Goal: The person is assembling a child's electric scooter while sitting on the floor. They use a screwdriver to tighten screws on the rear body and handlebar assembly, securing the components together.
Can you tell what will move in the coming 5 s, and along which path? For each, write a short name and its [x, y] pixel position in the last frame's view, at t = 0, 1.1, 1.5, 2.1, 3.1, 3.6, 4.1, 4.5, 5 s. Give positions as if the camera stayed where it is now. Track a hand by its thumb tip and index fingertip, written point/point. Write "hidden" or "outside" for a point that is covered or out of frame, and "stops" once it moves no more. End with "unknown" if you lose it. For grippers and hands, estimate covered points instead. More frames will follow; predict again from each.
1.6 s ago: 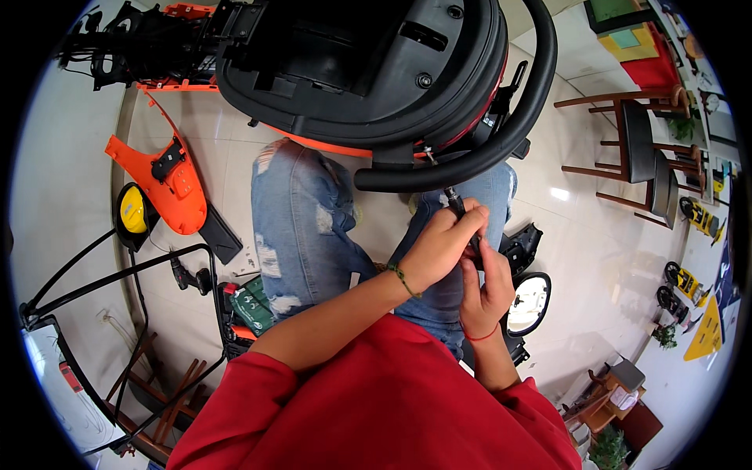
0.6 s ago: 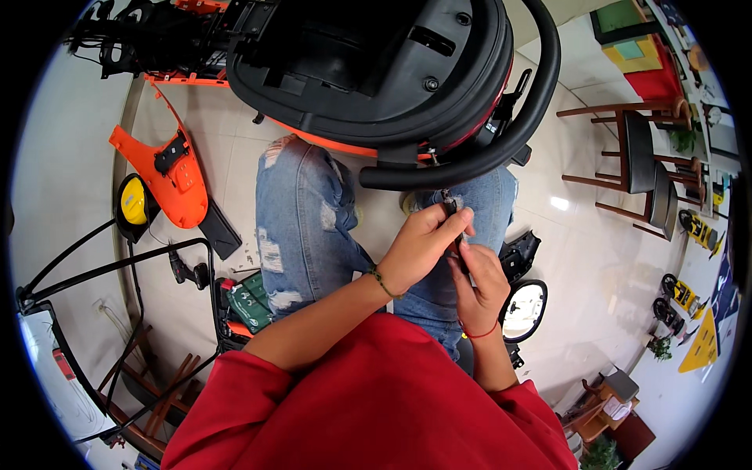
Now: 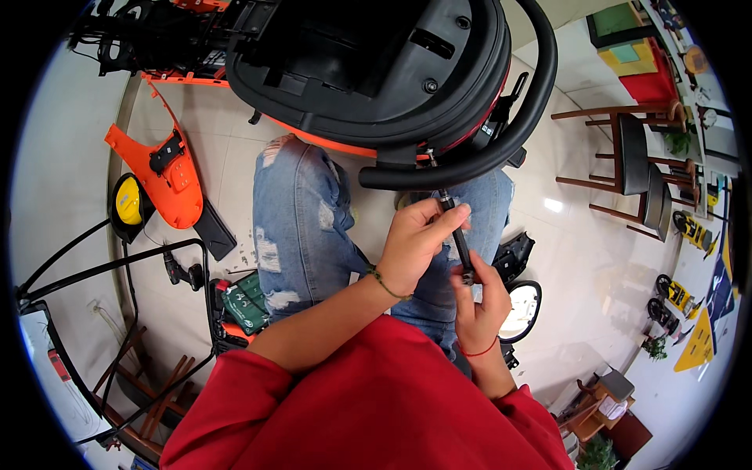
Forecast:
black L-shaped screwdriver: [456, 229] [462, 227] [462, 225] [456, 226] [465, 221] [457, 219] [469, 219] [461, 220] [460, 220]
right hand: [466, 274]/[472, 253] [496, 262]/[455, 287] [468, 262]/[475, 253] [479, 260]/[455, 279] [494, 246]/[471, 271] [479, 255]/[453, 274] [452, 265]/[461, 266] [480, 256]/[482, 252] [464, 260]/[473, 248]

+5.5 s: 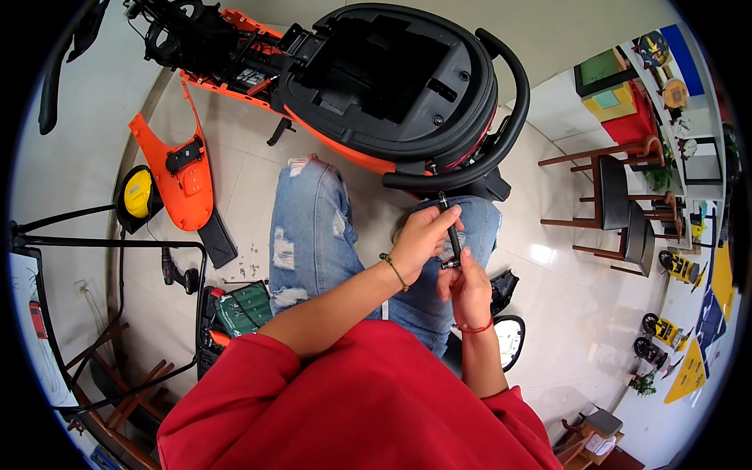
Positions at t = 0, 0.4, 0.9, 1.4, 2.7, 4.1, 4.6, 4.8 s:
black L-shaped screwdriver: [451, 228] [452, 229] [452, 230] [455, 229] [474, 264] [489, 206] [483, 194] [475, 195]
small silver screw: hidden hidden hidden hidden [437, 220] [466, 179] [459, 169] [470, 169]
left hand: [456, 209]/[457, 230] [457, 208]/[457, 230] [458, 209]/[458, 232] [453, 204]/[452, 225] [439, 208]/[441, 214] [444, 171]/[456, 171] [445, 172]/[450, 167] [461, 188]/[465, 188]
right hand: [473, 250]/[444, 272] [469, 253]/[439, 275] [470, 249]/[469, 275] [456, 251]/[470, 227] [481, 277]/[478, 271] [491, 218]/[494, 211] [489, 204]/[487, 197] [492, 198]/[484, 194]

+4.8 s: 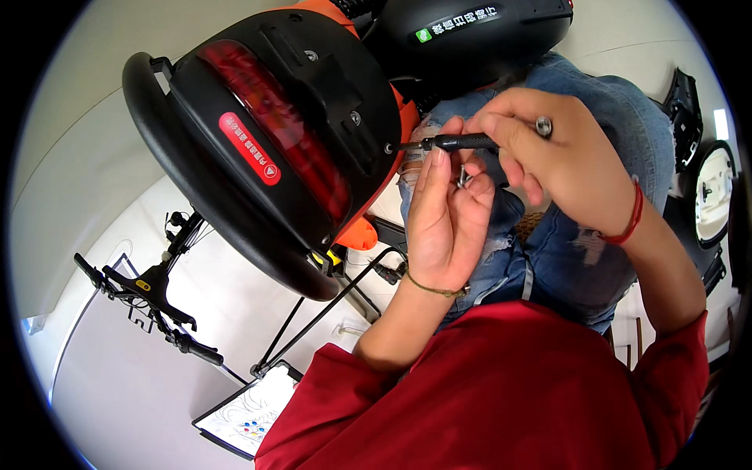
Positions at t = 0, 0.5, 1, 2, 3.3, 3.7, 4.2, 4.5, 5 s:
black L-shaped screwdriver: [468, 141] [469, 133] [466, 158] [474, 172] [471, 157] [467, 165] [478, 157] [476, 163] [477, 166]
left hand: [434, 155]/[455, 124] [416, 151]/[441, 130] [425, 148]/[452, 130] [425, 146]/[465, 134] [414, 146]/[440, 141] [419, 140]/[451, 137] [420, 141]/[449, 139] [424, 147]/[455, 145] [413, 141]/[444, 141]
right hand: [494, 127]/[478, 126] [512, 152]/[517, 120] [525, 194]/[522, 134] [518, 191]/[536, 155] [516, 183]/[538, 188] [523, 191]/[555, 172] [519, 174]/[536, 205] [536, 212]/[540, 142] [529, 189]/[553, 155]

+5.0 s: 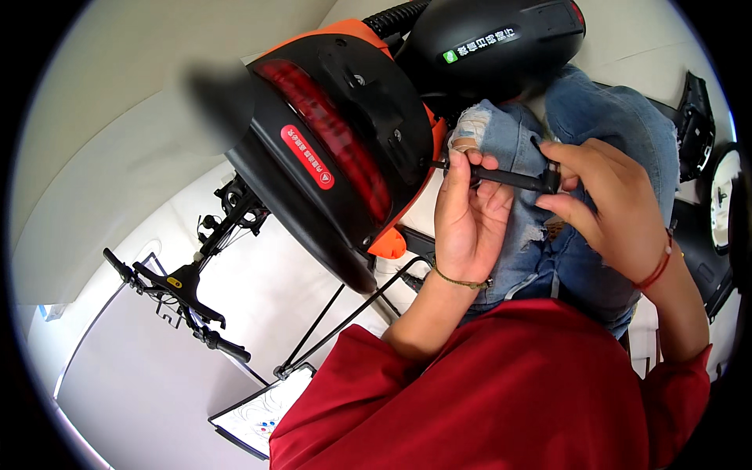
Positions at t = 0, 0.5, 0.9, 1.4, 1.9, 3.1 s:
right hand: [543, 196]/[563, 166] [545, 212]/[546, 169] [553, 208]/[557, 164] [554, 204]/[557, 157] [551, 206]/[562, 173] [526, 176]/[550, 179]

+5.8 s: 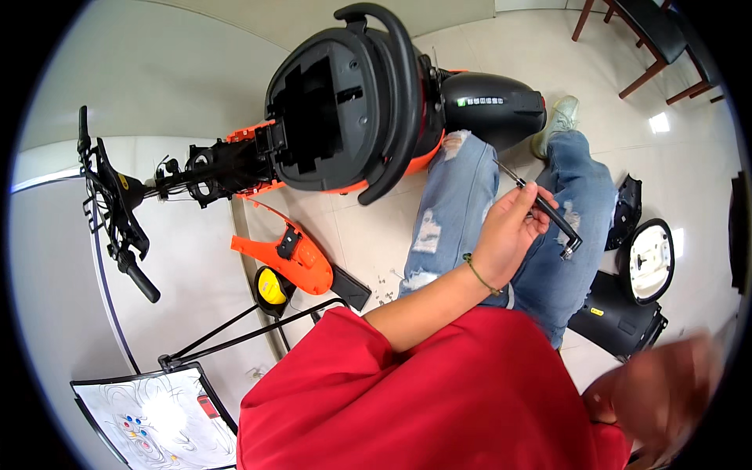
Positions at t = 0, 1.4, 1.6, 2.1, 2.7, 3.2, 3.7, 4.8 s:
black L-shaped screwdriver: [548, 210] [497, 50] [499, 52] [502, 53] [490, 55] [477, 56] [474, 56] [462, 62]
small silver screw: hidden [453, 68] [467, 72] [464, 80] [450, 70] [435, 50] [431, 52] [419, 58]
left hand: [522, 181]/[542, 194] [448, 66]/[446, 59] [458, 73]/[464, 68] [453, 75]/[460, 70] [439, 68]/[445, 60] [423, 59]/[428, 46] [420, 65]/[423, 51] [412, 78]/[416, 59]
right hand: [675, 283]/[699, 253] [523, 38]/[513, 43] [518, 43]/[512, 47] [519, 49]/[514, 50] [509, 60]/[505, 52] [500, 58]/[492, 55] [498, 52]/[491, 54] [487, 62]/[481, 61]

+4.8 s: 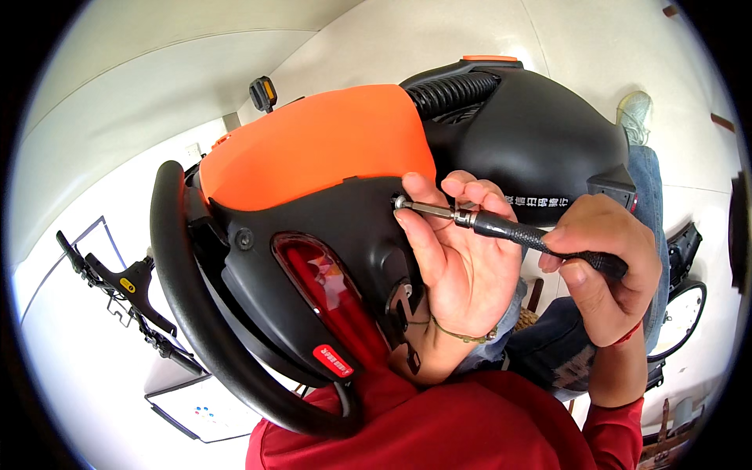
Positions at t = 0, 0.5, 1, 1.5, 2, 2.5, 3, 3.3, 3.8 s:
black L-shaped screwdriver: [508, 230] [508, 224] [507, 226] [511, 224] [512, 239] [510, 234] [503, 244] [510, 252] [513, 237]
left hand: [391, 222]/[398, 176] [454, 230]/[502, 176] [443, 229]/[496, 206] [431, 218]/[498, 203] [439, 221]/[498, 244] [448, 229]/[519, 236] [451, 229]/[517, 247] [472, 246]/[521, 245] [473, 229]/[526, 228]
right hand: [565, 273]/[556, 238] [567, 270]/[554, 235] [567, 280]/[580, 193] [561, 305]/[601, 215] [583, 288]/[610, 206] [599, 276]/[583, 239] [593, 234]/[568, 281] [560, 328]/[592, 226] [586, 346]/[591, 234]

